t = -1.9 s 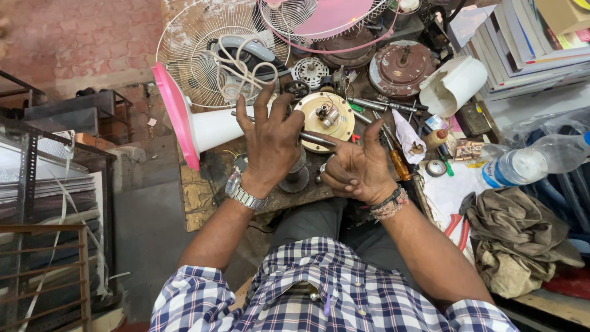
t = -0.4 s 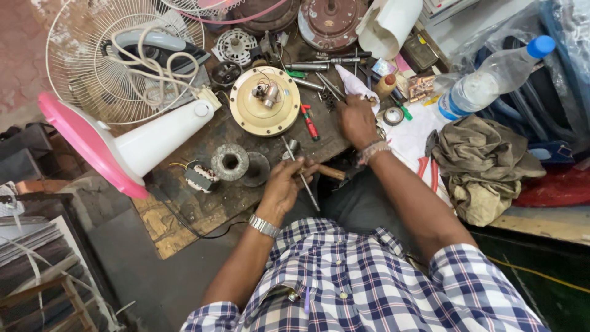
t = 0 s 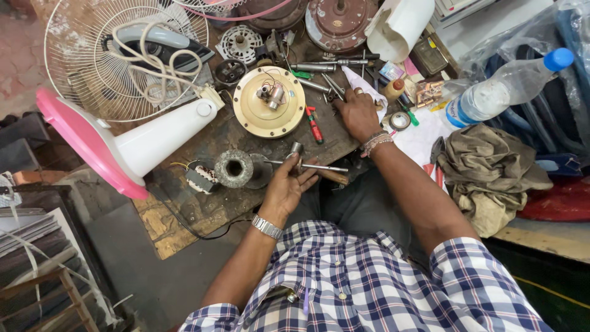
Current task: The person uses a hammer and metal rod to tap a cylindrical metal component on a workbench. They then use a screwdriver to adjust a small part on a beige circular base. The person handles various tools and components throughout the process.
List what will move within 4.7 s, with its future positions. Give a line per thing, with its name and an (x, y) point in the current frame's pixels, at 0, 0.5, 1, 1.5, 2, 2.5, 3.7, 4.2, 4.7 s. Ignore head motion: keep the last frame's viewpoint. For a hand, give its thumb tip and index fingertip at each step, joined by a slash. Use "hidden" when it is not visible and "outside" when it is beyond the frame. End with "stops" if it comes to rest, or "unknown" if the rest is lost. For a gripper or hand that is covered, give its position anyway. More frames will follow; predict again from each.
metal rotor with long steel shaft: (299, 165) (294, 135) (291, 134) (294, 148) (314, 151) (303, 136) (307, 140) (305, 137) (304, 129)
small dark washer: hidden (355, 105) (343, 114) (336, 146) hidden hidden hidden hidden hidden
left hand: (294, 155)/(302, 155) (283, 128)/(295, 126) (281, 126)/(292, 120) (291, 140)/(296, 138) (310, 142)/(319, 149) (296, 135)/(302, 129) (290, 131)/(312, 132) (294, 129)/(303, 128) (295, 129)/(304, 125)
right hand: (342, 108)/(337, 103) (360, 113)/(356, 105) (344, 127)/(344, 111) (344, 147)/(342, 139) (324, 155)/(323, 147) (345, 150)/(348, 142) (331, 165)/(331, 157) (334, 160)/(335, 151) (336, 156)/(335, 148)

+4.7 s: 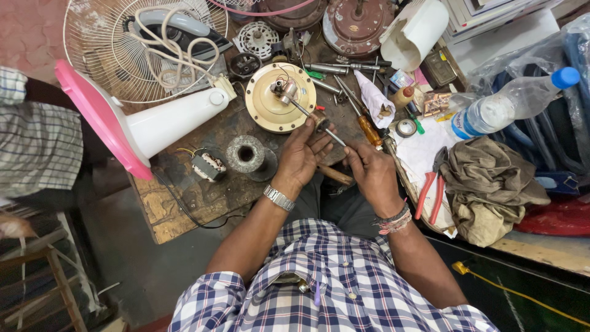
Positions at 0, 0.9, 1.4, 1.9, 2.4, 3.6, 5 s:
metal rotor with long steel shaft: (317, 122) (311, 132) (317, 133) (322, 134) (362, 91) (306, 62) (322, 71)
left hand: (307, 121)/(316, 119) (301, 116)/(313, 126) (320, 130)/(324, 125) (324, 131)/(327, 123) (369, 121)/(360, 77) (305, 66)/(310, 47) (319, 84)/(325, 56)
right hand: (347, 150)/(346, 142) (342, 154)/(342, 153) (323, 150)/(332, 126) (325, 153)/(335, 124) (362, 140)/(368, 131) (349, 103)/(350, 96) (349, 83)/(352, 71)

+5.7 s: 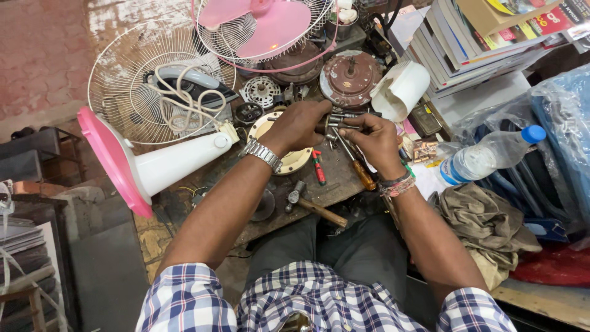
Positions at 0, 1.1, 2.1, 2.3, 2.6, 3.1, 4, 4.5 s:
right hand: (342, 133)/(344, 123) (348, 136)/(352, 120) (346, 131)/(349, 119) (345, 130)/(349, 118) (349, 133)/(352, 120) (342, 135)/(343, 127) (342, 155)/(345, 151) (359, 133)/(362, 123)

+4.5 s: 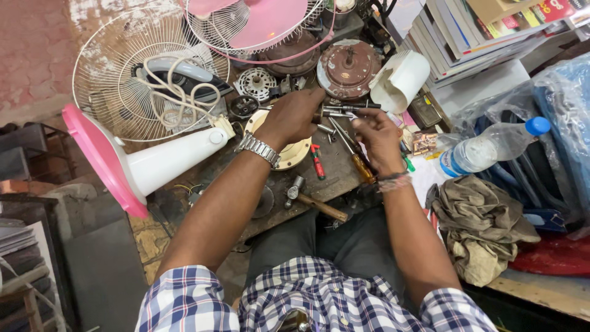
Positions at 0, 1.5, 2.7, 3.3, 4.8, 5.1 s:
metal rotor with long steel shaft: (318, 113) (320, 114) (322, 116) (323, 116) (316, 87) (330, 96)
left hand: (312, 122)/(317, 102) (318, 124)/(324, 101) (318, 126)/(324, 105) (318, 125)/(324, 106) (315, 74)/(323, 82) (330, 98)/(340, 86)
right hand: (355, 125)/(357, 116) (380, 105)/(353, 111) (392, 102)/(343, 121) (390, 102)/(342, 119) (331, 179)/(332, 172) (347, 108)/(329, 109)

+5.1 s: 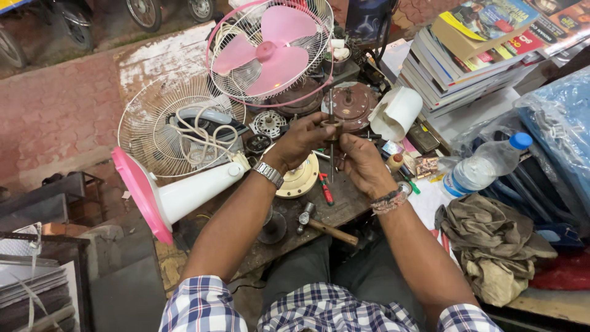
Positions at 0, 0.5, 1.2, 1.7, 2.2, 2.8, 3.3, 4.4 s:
metal rotor with long steel shaft: (332, 128) (325, 123) (239, 100) (205, 197) (223, 214) (230, 204) (211, 202) (311, 144)
hammer with wooden handle: (326, 229) (326, 229) (326, 229) (316, 222) (321, 196) (256, 172) (302, 177) (324, 217)
left hand: (331, 128)/(340, 120) (327, 124)/(328, 118) (244, 100)/(246, 95) (218, 204)/(203, 184) (239, 223)/(223, 199) (242, 216)/(228, 187) (225, 215)/(206, 186) (317, 151)/(325, 140)
right hand: (346, 137)/(332, 139) (330, 146)/(324, 143) (324, 224)/(328, 210) (322, 232)/(322, 222) (324, 210)/(322, 193) (275, 207)/(247, 172) (316, 201)/(304, 173) (385, 134)/(337, 151)

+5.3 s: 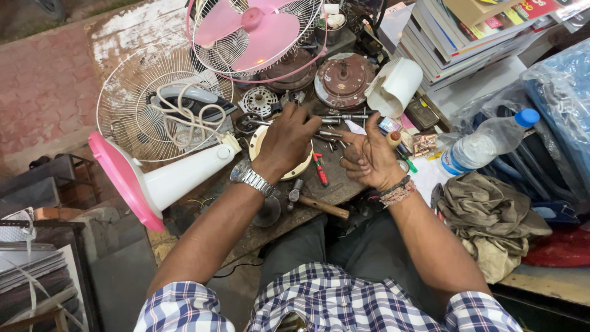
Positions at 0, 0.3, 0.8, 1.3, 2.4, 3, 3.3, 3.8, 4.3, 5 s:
metal rotor with long steel shaft: (297, 128) (297, 128) (312, 141) (323, 127) (294, 103) (293, 101) (296, 99) (299, 101) (294, 109) (336, 142)
small red and green screwdriver: (320, 170) (320, 170) (320, 170) (320, 170) (320, 170) (320, 170) (320, 170) (322, 144) (330, 148) hidden
short steel tube: (324, 138) (324, 138) (324, 138) (324, 138) (324, 138) (317, 134) (324, 150) (334, 146) (331, 141) hidden
left hand: (304, 134)/(314, 125) (303, 136)/(314, 123) (313, 155)/(315, 132) (326, 125)/(325, 128) (300, 94)/(287, 99) (299, 93)/(284, 96) (301, 92)/(286, 96) (305, 94)/(291, 97) (300, 97)/(292, 104) (335, 133)/(324, 137)
right hand: (378, 112)/(326, 133) (376, 112)/(328, 135) (327, 144)/(326, 132) (340, 134)/(340, 136) (338, 162)/(337, 151) (325, 142)/(325, 138) (322, 170)/(334, 159) (334, 167)/(334, 157) (338, 177)/(339, 159) (325, 156)/(331, 128)

